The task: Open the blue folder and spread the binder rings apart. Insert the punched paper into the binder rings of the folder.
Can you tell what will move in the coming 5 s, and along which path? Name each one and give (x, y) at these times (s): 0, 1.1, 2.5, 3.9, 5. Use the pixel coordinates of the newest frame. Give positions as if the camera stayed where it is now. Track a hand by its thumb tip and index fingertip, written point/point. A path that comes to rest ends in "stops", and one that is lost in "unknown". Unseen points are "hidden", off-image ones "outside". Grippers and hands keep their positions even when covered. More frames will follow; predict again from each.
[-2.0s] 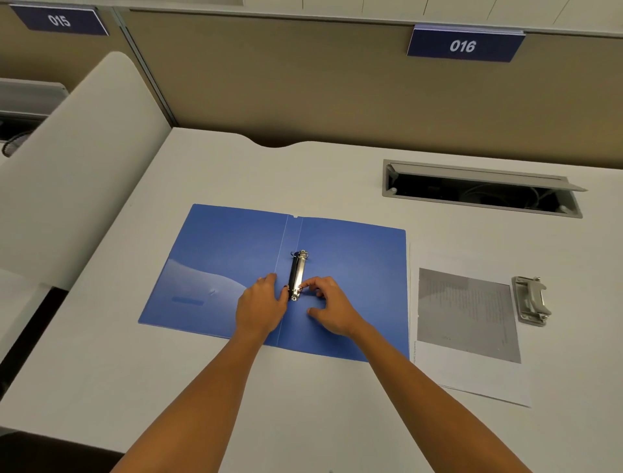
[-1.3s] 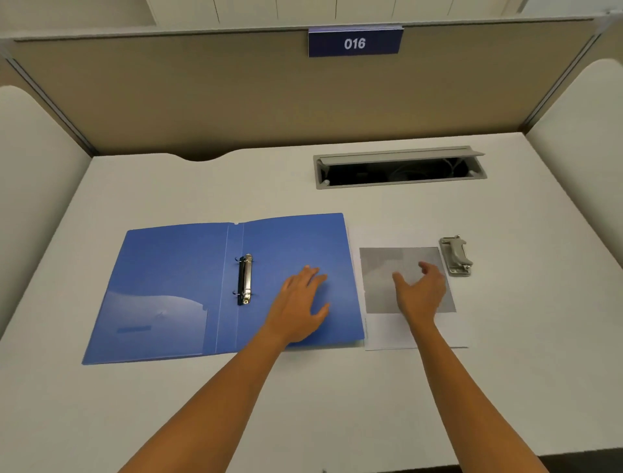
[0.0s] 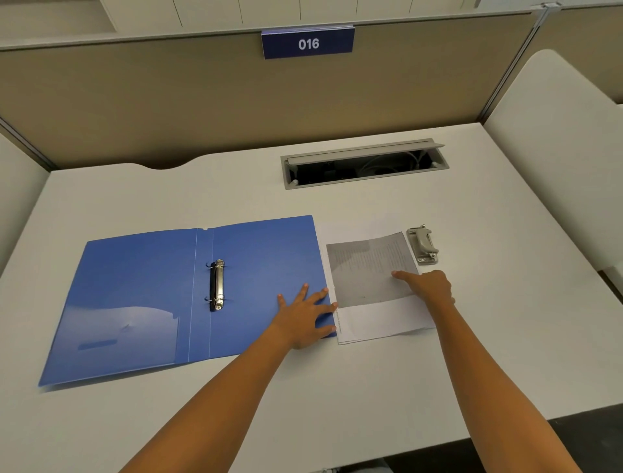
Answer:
stack of punched paper: (375, 276) (379, 251) (353, 256) (248, 259) (253, 256)
left hand: (334, 326)/(333, 301) (355, 239)/(350, 238) (321, 245)/(315, 244) (216, 308)/(189, 283) (224, 311)/(190, 283)
right hand: (396, 272)/(423, 281) (405, 258)/(409, 244) (368, 239)/(370, 236) (256, 241)/(269, 232) (269, 234)/(274, 229)

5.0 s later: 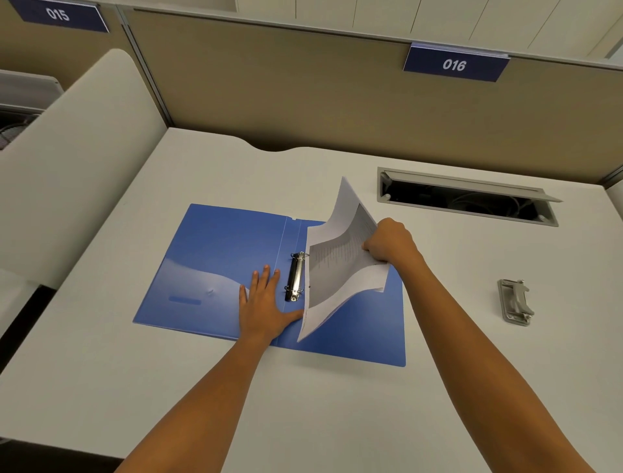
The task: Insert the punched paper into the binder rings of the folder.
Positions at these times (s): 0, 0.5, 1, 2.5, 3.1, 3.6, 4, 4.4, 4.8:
stack of punched paper: (341, 260) (345, 275) (351, 277) (347, 280) (347, 279) (348, 279) (350, 283) (349, 288) (350, 289)
left hand: (306, 306)/(276, 268) (298, 301)/(296, 295) (298, 293)/(298, 296) (296, 279)/(274, 278) (296, 283)/(283, 284) (297, 285)/(284, 290) (307, 288)/(290, 294) (300, 296)/(288, 292) (309, 293)/(289, 297)
right hand: (369, 245)/(374, 241) (363, 264)/(374, 261) (366, 265)/(379, 262) (299, 328)/(298, 307) (301, 330)/(299, 307) (301, 326)/(301, 306) (313, 331)/(308, 315) (308, 345)/(304, 314) (306, 352)/(312, 316)

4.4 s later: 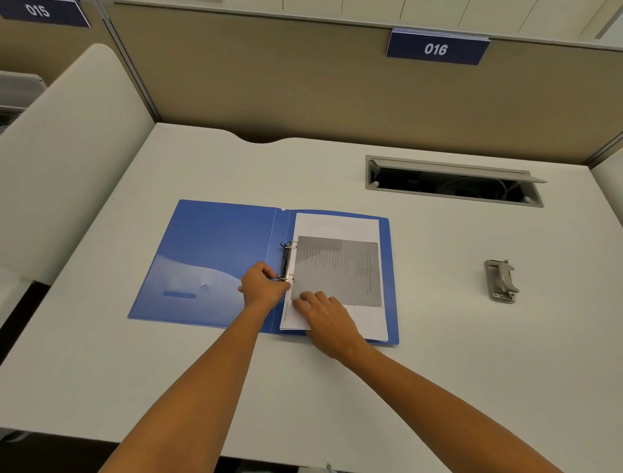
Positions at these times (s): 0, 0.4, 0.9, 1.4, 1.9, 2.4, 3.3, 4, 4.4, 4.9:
blue ring binder: (271, 268) (271, 268) (271, 268) (272, 267) (273, 268) (272, 269) (272, 269) (317, 294) (331, 302) (331, 302)
stack of punched paper: (337, 272) (338, 273) (338, 273) (338, 273) (338, 273) (338, 273) (338, 273) (384, 291) (396, 296) (387, 294)
left hand: (290, 282)/(278, 279) (298, 279)/(279, 284) (297, 274)/(283, 281) (296, 274)/(283, 279) (296, 275)/(282, 280) (293, 275)/(287, 284) (293, 276)/(281, 277) (347, 314)/(328, 284) (349, 286)/(337, 289) (337, 280)/(337, 283)
right hand: (299, 329)/(294, 300) (296, 335)/(302, 301) (339, 305)/(349, 284) (339, 305)/(349, 283) (342, 308)/(370, 288) (342, 310)/(370, 290) (343, 309)/(369, 290) (399, 330)/(444, 324) (402, 312)/(418, 300) (342, 333)/(347, 321)

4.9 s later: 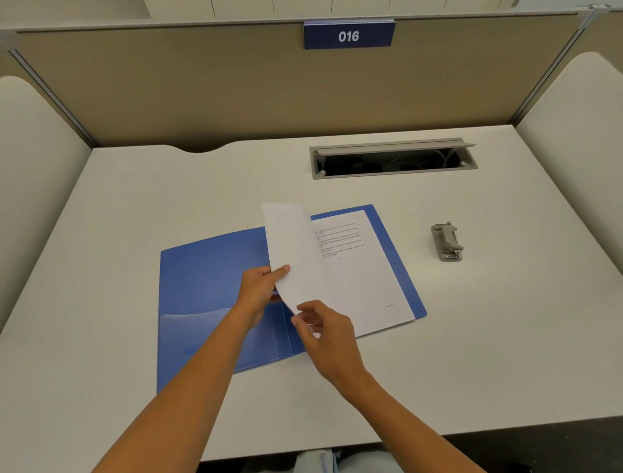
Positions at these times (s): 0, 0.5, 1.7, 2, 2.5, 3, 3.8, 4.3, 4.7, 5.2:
stack of punched paper: (334, 273) (343, 272) (306, 289) (300, 290) stops
left hand: (288, 269)/(290, 272) (308, 263)/(321, 265) (216, 300)/(218, 299) (202, 309)/(202, 318) (281, 248)/(281, 261) (267, 266)/(258, 271) (216, 291)/(199, 289) (294, 258)/(298, 263) (293, 263)/(307, 264) (307, 269)/(317, 270)
right hand: (293, 317)/(299, 305) (312, 286)/(327, 258) (384, 286)/(390, 286) (386, 287)/(393, 283) (309, 281)/(310, 270) (344, 293)/(366, 279) (369, 304)/(403, 293) (300, 295)/(299, 295) (298, 290)/(314, 268) (317, 279)/(324, 267)

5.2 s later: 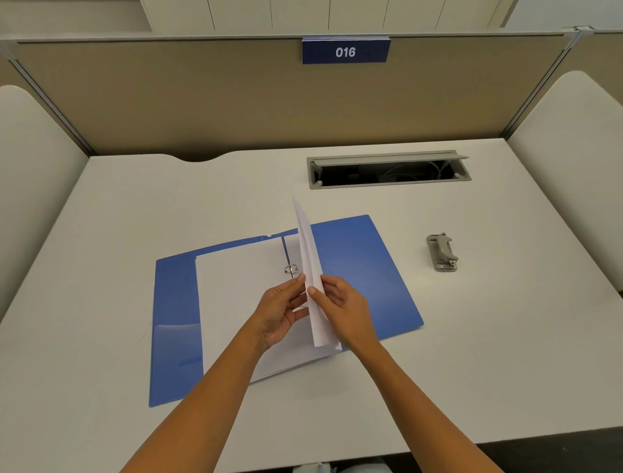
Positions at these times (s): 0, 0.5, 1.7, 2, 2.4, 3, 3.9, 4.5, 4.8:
stack of punched paper: (296, 295) (295, 298) (298, 298) (298, 297) (299, 296) (303, 292) (339, 284) (343, 281) (345, 283)
left hand: (304, 280)/(314, 280) (280, 287)/(284, 290) (203, 323)/(192, 330) (230, 303)/(196, 325) (223, 302)/(211, 315) (239, 254)/(269, 263) (289, 295)/(284, 287) (298, 288)/(290, 292) (301, 288)/(291, 290)
right hand: (314, 289)/(321, 277) (327, 291)/(344, 277) (382, 298)/(391, 290) (382, 298)/(392, 290) (384, 299)/(393, 290) (382, 299)/(392, 290) (378, 300)/(393, 292) (367, 295)/(392, 280) (363, 294)/(393, 278)

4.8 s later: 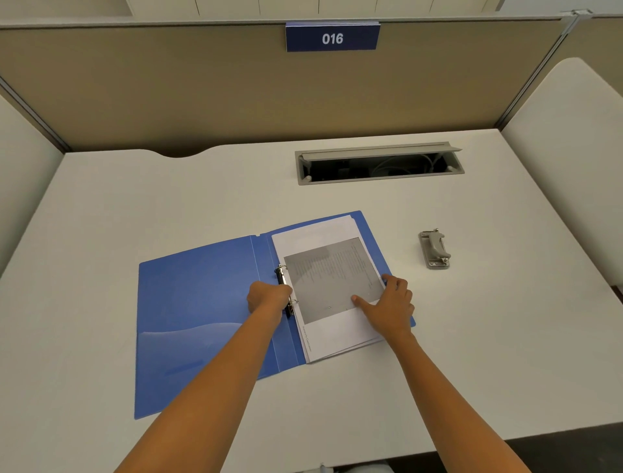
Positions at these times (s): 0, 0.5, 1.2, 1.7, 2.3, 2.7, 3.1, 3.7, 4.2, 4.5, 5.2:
left hand: (288, 291)/(278, 294) (286, 288)/(274, 292) (272, 289)/(270, 278) (283, 293)/(270, 271) (291, 287)/(267, 264) (290, 287)/(263, 261) (285, 289)/(267, 258) (287, 292)/(268, 258) stops
right hand: (353, 295)/(384, 278) (352, 299)/(393, 280) (350, 298)/(387, 274) (295, 342)/(319, 287) (306, 308)/(317, 279) (293, 308)/(292, 271) (289, 306)/(296, 263) (297, 311)/(315, 263) (288, 300)/(293, 264) (287, 305)/(290, 266) (287, 306)/(289, 264)

